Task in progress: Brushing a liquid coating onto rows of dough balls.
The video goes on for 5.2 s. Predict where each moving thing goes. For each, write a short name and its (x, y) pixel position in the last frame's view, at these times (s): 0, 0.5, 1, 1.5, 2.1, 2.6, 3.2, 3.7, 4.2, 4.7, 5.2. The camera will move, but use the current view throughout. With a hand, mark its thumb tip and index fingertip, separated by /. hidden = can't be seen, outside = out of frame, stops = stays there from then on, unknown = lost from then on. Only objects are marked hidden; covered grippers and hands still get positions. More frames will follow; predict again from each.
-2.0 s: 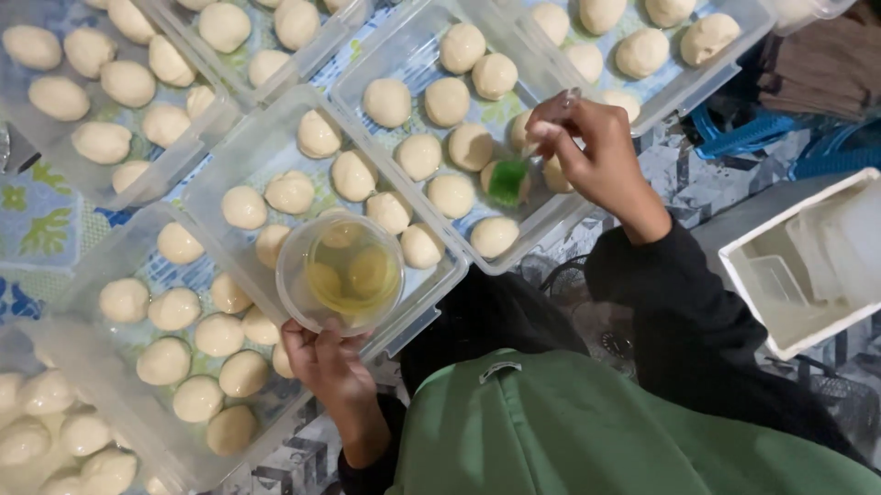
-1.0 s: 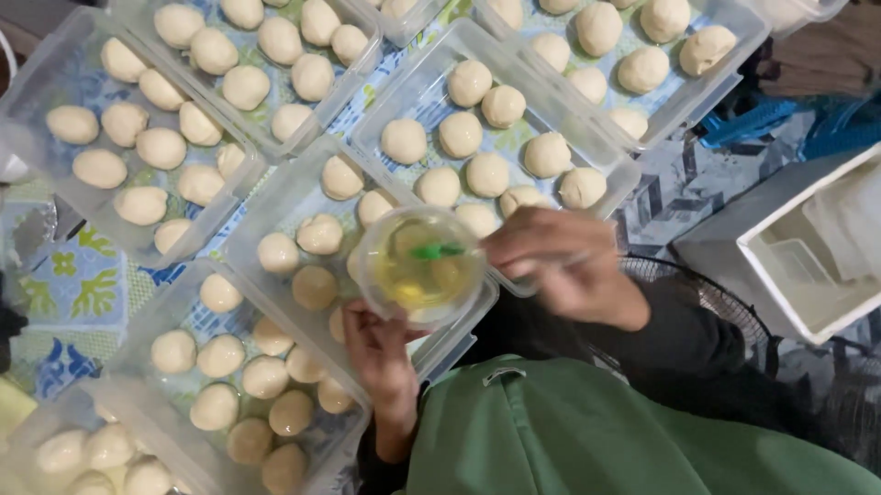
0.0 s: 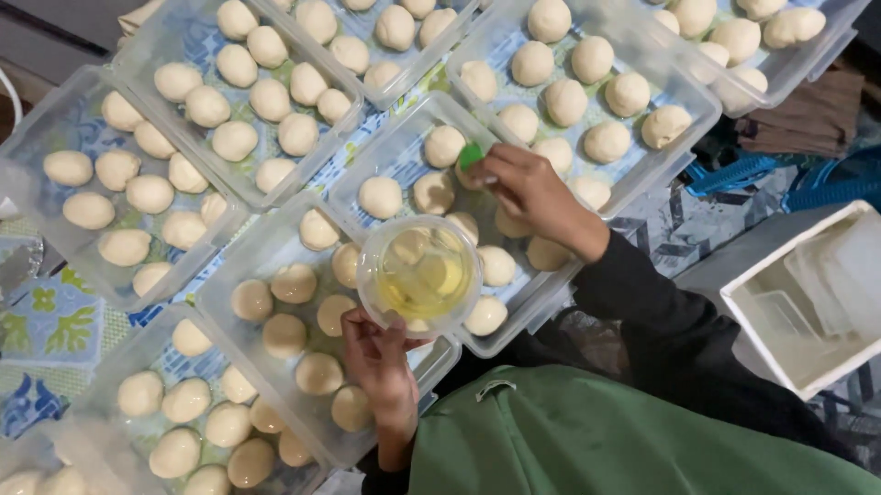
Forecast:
clear round plastic tub of oil: (420, 275) (452, 255) (481, 261) (439, 282) (420, 301) (409, 303) (414, 291) (424, 280) (435, 262) (410, 253) (509, 239)
green silicone pastry brush with clear handle: (478, 165) (506, 230) (570, 171) (529, 193) (516, 221) (511, 231) (534, 206) (559, 224) (548, 175) (566, 183) (562, 209)
left hand: (394, 321)/(380, 317) (428, 298)/(413, 294) (457, 303)/(438, 294) (422, 325)/(408, 320) (405, 344)/(393, 339) (394, 348)/(383, 342) (396, 334)/(383, 326) (406, 322)/(395, 318) (416, 302)/(401, 298) (411, 298)/(393, 289) (488, 280)/(470, 273)
right hand: (502, 173)/(491, 167) (565, 199)/(552, 205) (629, 122)/(611, 134) (543, 181)/(539, 183) (532, 221)/(522, 209) (520, 228)/(520, 226) (541, 212)/(536, 204) (547, 200)/(547, 195) (553, 151)/(552, 158) (561, 168)/(559, 170) (645, 199)/(621, 202)

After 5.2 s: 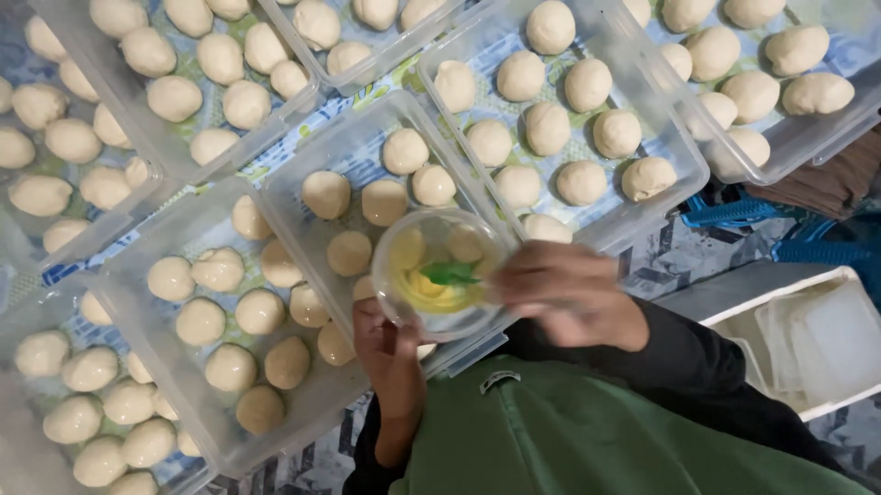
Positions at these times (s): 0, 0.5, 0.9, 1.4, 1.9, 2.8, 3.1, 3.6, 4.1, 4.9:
clear round plastic tub of oil: (440, 274) (453, 256) (352, 267) (378, 257) (356, 281) (378, 271) (423, 238) (549, 179) (502, 179) (479, 204)
green silicone pastry brush with clear handle: (475, 278) (545, 200) (560, 198) (576, 206) (569, 209) (476, 66) (548, 33) (635, 118) outside (658, 122)
left hand: (407, 315)/(390, 303) (422, 298)/(408, 288) (348, 319)/(326, 305) (378, 305)/(359, 297) (361, 332)/(336, 318) (382, 321)/(361, 312) (417, 292)/(394, 282) (525, 225)/(504, 217) (493, 230)/(477, 221) (464, 251)/(444, 239)
right hand: (563, 291)/(542, 283) (620, 165)/(611, 158) (582, 130)/(571, 133) (575, 165)/(562, 177) (551, 189)/(538, 196) (509, 28)/(497, 35) outside (712, 119)/(692, 124) outside (645, 55)/(633, 57)

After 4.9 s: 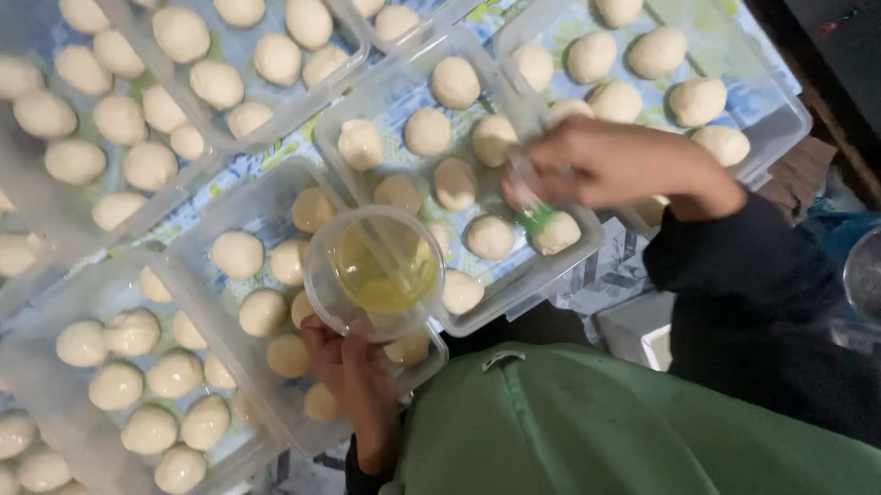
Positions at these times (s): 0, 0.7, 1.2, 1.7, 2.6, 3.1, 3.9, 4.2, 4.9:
clear round plastic tub of oil: (374, 272) (370, 267) (377, 273) (392, 262) (406, 258) (400, 258) (395, 263) (395, 270) (378, 277)
green silicone pastry brush with clear handle: (530, 203) (498, 117) (502, 103) (444, 261) (483, 28) (445, 79) (436, 108) (457, 153) (522, 136)
left hand: (358, 323)/(339, 310) (356, 318)/(338, 304) (360, 321)/(343, 308) (375, 314)/(358, 302) (386, 305)/(368, 294) (379, 307)/(363, 297) (378, 315)/(362, 305) (377, 322)/(360, 313) (367, 332)/(352, 322)
right hand: (510, 142)/(505, 138) (504, 107)/(498, 106) (509, 90)/(500, 92) (515, 224)/(508, 247) (490, 29)/(487, 30) (472, 64)/(460, 54) (453, 95)/(443, 94) (486, 116)/(467, 118) (604, 81)/(586, 88)

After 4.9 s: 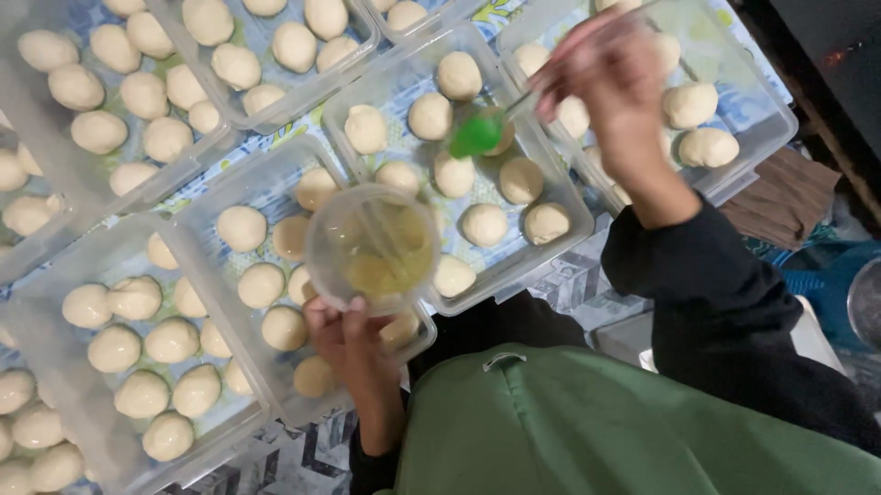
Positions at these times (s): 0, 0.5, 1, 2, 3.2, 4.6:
clear round plastic tub of oil: (373, 250) (341, 270) (361, 270) (464, 226) (500, 203) (493, 192)
green silicone pastry brush with clear handle: (509, 111) (466, 155) (486, 144) (548, 189) (583, 27) (724, 36)
left hand: (359, 301)/(346, 291) (332, 321)/(318, 312) (355, 319)/(336, 308) (433, 263)/(425, 250) (507, 248)/(488, 243) (494, 241)/(474, 234)
right hand: (584, 61)/(568, 67) (467, 159)/(459, 163) (491, 149)/(482, 153) (597, 203)/(586, 195) (618, 20)/(608, 38) (751, 13)/(742, 27)

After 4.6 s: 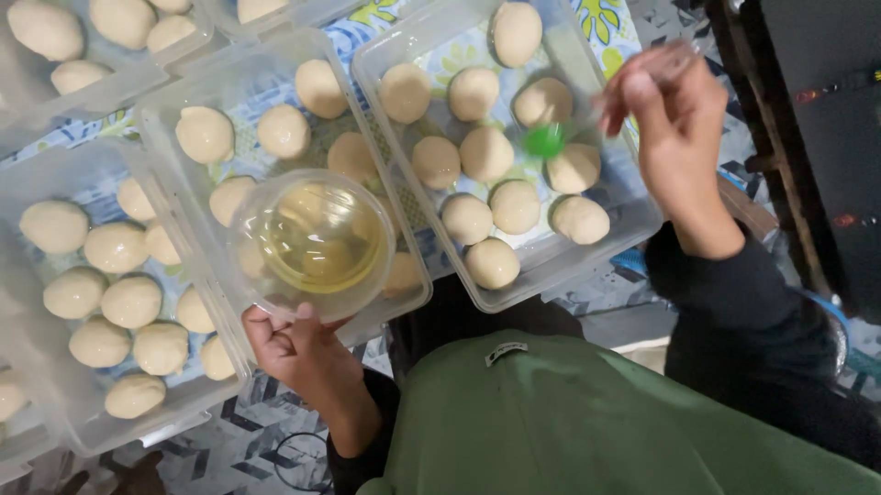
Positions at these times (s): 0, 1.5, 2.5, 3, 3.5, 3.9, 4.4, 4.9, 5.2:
clear round plastic tub of oil: (312, 247) (382, 209) (377, 211) (357, 229) (337, 255) (350, 265) (431, 269) (197, 401) outside
green silicone pastry brush with clear handle: (578, 121) (578, 14) (604, 103) (565, 28) (515, 56) (521, 54) (404, 279) (349, 208) (166, 344)
left hand: (300, 306)/(279, 295) (354, 266)/(329, 261) (351, 264)/(331, 247) (332, 286)/(315, 264) (318, 311)/(301, 294) (332, 321)/(316, 313) (402, 315)/(378, 312) (223, 433)/(215, 425) outside
right hand: (606, 103)/(597, 116) outside (630, 56)/(621, 68) outside/(573, 5) outside (524, 29)/(520, 26) (483, 297)/(460, 294) (374, 171)/(360, 176) (199, 328)/(175, 342)

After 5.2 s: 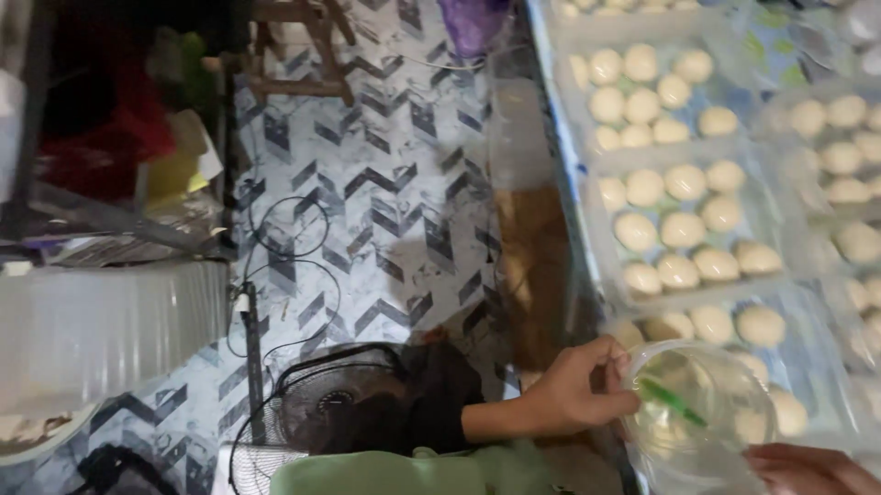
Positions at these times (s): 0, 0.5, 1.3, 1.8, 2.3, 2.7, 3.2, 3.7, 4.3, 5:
clear round plastic tub of oil: (695, 410) (694, 281) (814, 93) outside (751, 1) (820, 12) (844, 32) (869, 73) (855, 34) (856, 54)
green silicone pastry brush with clear handle: (702, 424) (714, 291) outside outside (875, 90) outside outside outside (848, 143) outside
left hand: (638, 404)/(622, 383) (640, 293)/(631, 272) (758, 96)/(753, 90) outside outside outside (818, 18)/(807, 14) (851, 51)/(840, 50) (831, 23)/(819, 21) (833, 32)/(821, 27)
right hand: (732, 479)/(726, 457) (772, 345)/(755, 325) outside outside outside outside outside outside outside outside

